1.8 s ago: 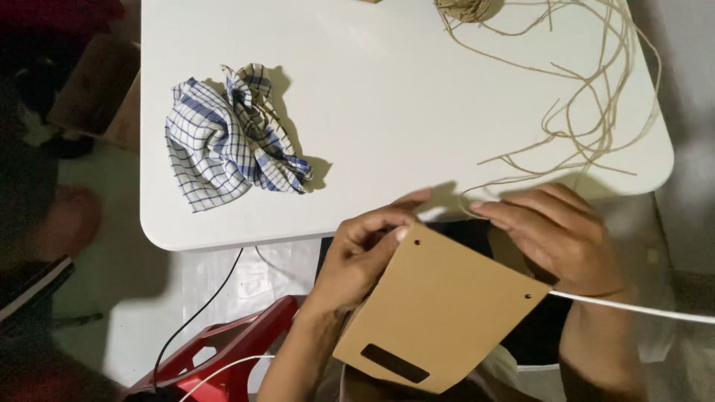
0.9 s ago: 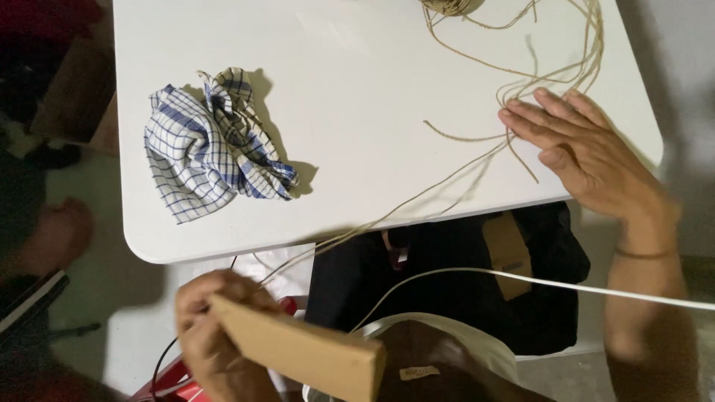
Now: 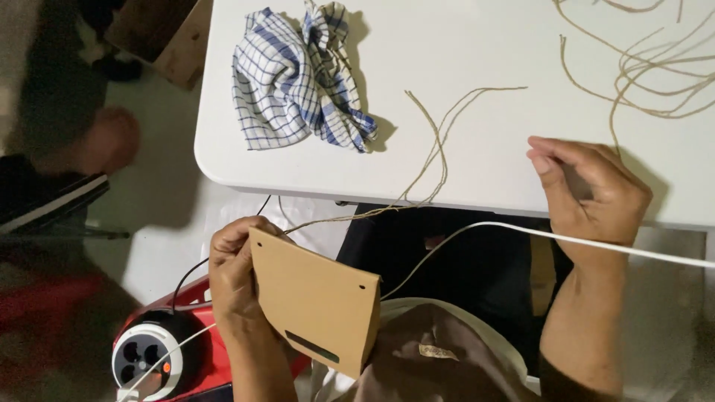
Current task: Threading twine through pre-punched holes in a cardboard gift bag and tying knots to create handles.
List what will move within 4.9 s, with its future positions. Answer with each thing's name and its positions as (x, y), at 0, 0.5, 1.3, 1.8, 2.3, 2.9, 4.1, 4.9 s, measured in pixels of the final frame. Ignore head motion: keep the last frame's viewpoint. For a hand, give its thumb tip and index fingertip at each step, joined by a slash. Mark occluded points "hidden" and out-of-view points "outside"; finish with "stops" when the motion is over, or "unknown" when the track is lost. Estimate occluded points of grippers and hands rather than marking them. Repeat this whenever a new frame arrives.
brown cardboard gift bag: (316, 299) (323, 301) (410, 259) (417, 260) (413, 265) (412, 273) (427, 260) (414, 278)
single length of twine: (413, 204) (411, 206) (474, 236) (452, 238) (457, 237) (459, 229) (450, 236) (422, 248)
left hand: (258, 239)/(269, 230) (270, 238)/(284, 231) (369, 220)/(370, 208) (381, 247)/(390, 238) (382, 253)/(391, 242) (390, 257)/(395, 254) (402, 265)/(405, 252) (360, 259)/(366, 255)
right hand: (537, 153)/(538, 142) (454, 106)/(447, 93) (495, 242)/(496, 223) (448, 245)/(455, 246) (447, 246)/(457, 248) (442, 245)/(452, 245) (444, 246)/(463, 222) (434, 244)/(446, 223)

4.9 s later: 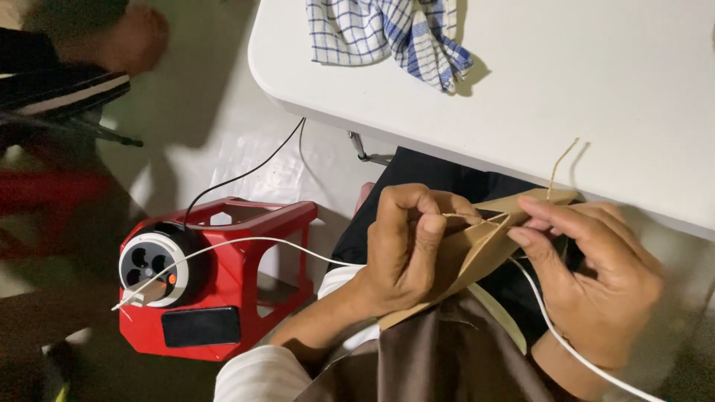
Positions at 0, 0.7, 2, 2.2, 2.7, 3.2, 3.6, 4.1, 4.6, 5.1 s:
brown cardboard gift bag: (483, 252) (469, 241) (476, 227) (461, 241) (472, 254) (483, 268) (474, 267) (468, 266) (469, 266) (477, 269)
single length of twine: (500, 221) (487, 227) (444, 222) (478, 225) (499, 252) (539, 282) (542, 276) (532, 264) (534, 255) (529, 247)
left hand: (433, 218)/(436, 215) (447, 203)/(447, 193) (456, 213)/(458, 199) (437, 201)/(437, 195) (425, 204)/(426, 200) (526, 252)/(528, 203) (501, 210)/(510, 209) (493, 205)/(510, 198) (491, 209)/(503, 205) (494, 219)/(509, 214)
right hand: (507, 220)/(529, 200) (622, 203)/(607, 191) (437, 244)/(458, 214) (502, 241)/(510, 236) (548, 244)/(573, 202) (532, 228)/(541, 224) (648, 268)/(589, 259) (562, 266)/(554, 263) (544, 273)/(554, 281) (538, 252)/(549, 267)

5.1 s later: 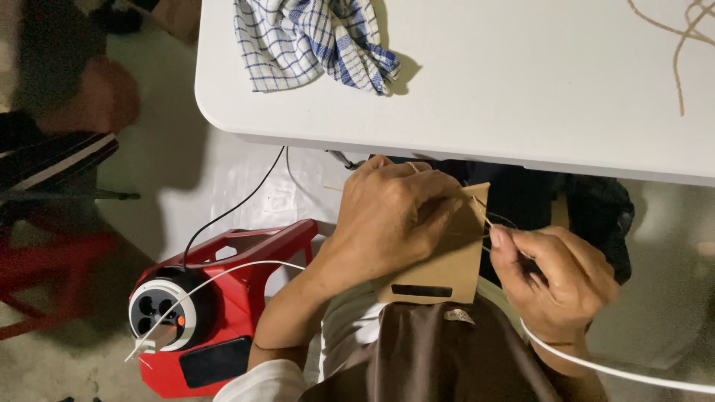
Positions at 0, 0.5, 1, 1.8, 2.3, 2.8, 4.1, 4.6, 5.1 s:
brown cardboard gift bag: (445, 257) (447, 214) (439, 222) (547, 81) (537, 44) (540, 40) (518, 36) stops
single length of twine: (489, 226) (522, 231) (531, 255) (642, 246) (593, 168) (547, 174) (463, 164) (469, 167) (473, 165)
left hand: (448, 206)/(461, 198) (504, 241)/(510, 248) (509, 271)/(479, 278) (611, 232)/(600, 228) (412, 190)/(416, 182) (424, 159)/(421, 160) (437, 170)/(432, 165) (442, 173)/(436, 168) (427, 178)/(441, 170)
right hand: (498, 230)/(513, 242) (514, 252)/(517, 235) (557, 236)/(546, 241) outside (662, 122)/(630, 145) (563, 129)/(551, 142) (471, 155)/(480, 176) (483, 158)/(490, 183) (483, 159)/(494, 152)

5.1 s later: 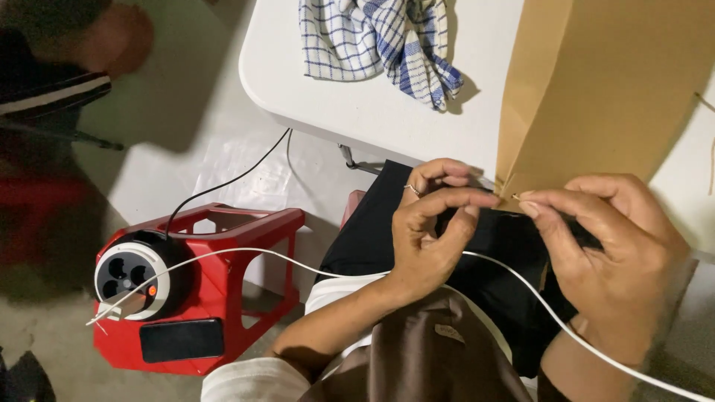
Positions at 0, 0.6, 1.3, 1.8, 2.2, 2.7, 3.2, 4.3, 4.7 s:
single length of twine: (518, 199) (527, 244) (532, 232) (525, 190) (504, 194) (486, 187) stops
left hand: (475, 203)/(492, 199) (469, 178)/(489, 167) (472, 167)/(480, 156) (482, 190)/(485, 186) (470, 185)/(473, 186) (469, 194)/(473, 173) (481, 197)/(484, 183) (467, 190)/(467, 182) (476, 197)/(465, 165)
right hand: (531, 196)/(543, 191) (515, 182)/(530, 187) (532, 183)/(531, 178) (532, 182)/(535, 180) (498, 204)/(513, 173) (494, 185)/(502, 178) stops

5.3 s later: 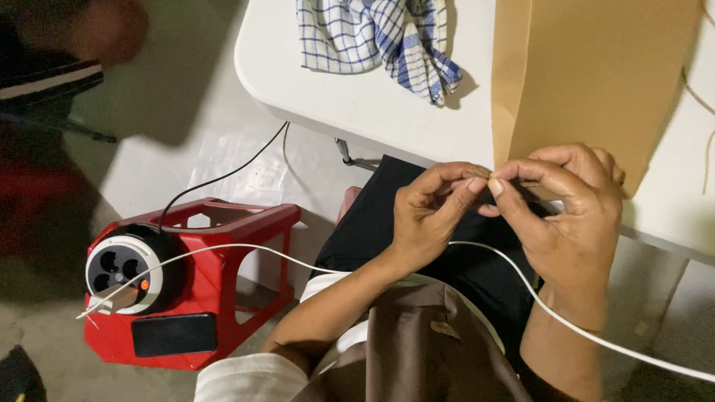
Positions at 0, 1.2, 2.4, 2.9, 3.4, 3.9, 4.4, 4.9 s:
brown cardboard gift bag: (590, 80) (590, 80) (590, 80) (621, 98) (605, 105) (605, 85) (620, 93) (620, 93)
single length of twine: (492, 179) (484, 178) (472, 174) (379, 167) (393, 168) (383, 151) (435, 182) (431, 184)
left hand: (477, 189)/(483, 179) (466, 179)/(475, 175) (462, 177)/(469, 178) (252, 132)/(254, 133) (265, 131)/(272, 132) (240, 128)/(245, 134) (497, 259)/(503, 248) (508, 271)/(516, 259)
right hand: (492, 176)/(501, 172) (491, 174)/(495, 169) (469, 181)/(488, 170) (466, 184)/(487, 181) (507, 217)/(541, 187) (533, 186)/(534, 164) (516, 284)/(528, 246) (509, 249)/(516, 243)

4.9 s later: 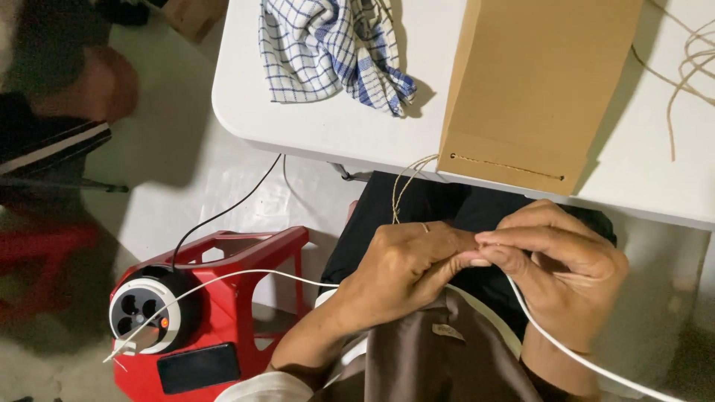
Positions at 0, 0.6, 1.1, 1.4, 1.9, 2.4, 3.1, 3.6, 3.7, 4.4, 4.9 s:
single length of twine: (400, 190) (402, 187) (424, 211) (443, 204) (464, 215) (447, 218) (429, 207) (426, 199) (427, 200) (449, 204) (439, 194)
left hand: (479, 262)/(488, 249) (480, 267)/(475, 231) (478, 261)/(489, 265) (468, 278)/(463, 260) (484, 276)/(491, 263) (483, 270)/(486, 252) (474, 243)/(470, 238) (471, 245)/(483, 239) (480, 251)/(486, 238) (454, 241)/(461, 247) (488, 241)/(487, 238)
right hand: (481, 240)/(487, 234) (515, 251)/(516, 243) (503, 288)/(509, 282) (483, 282)/(470, 282) (492, 269)/(499, 250) (496, 258)/(501, 254) (493, 244)/(492, 241) (499, 245)/(494, 239) (503, 240)/(497, 232) (497, 254)/(488, 249) (490, 245)/(502, 231)

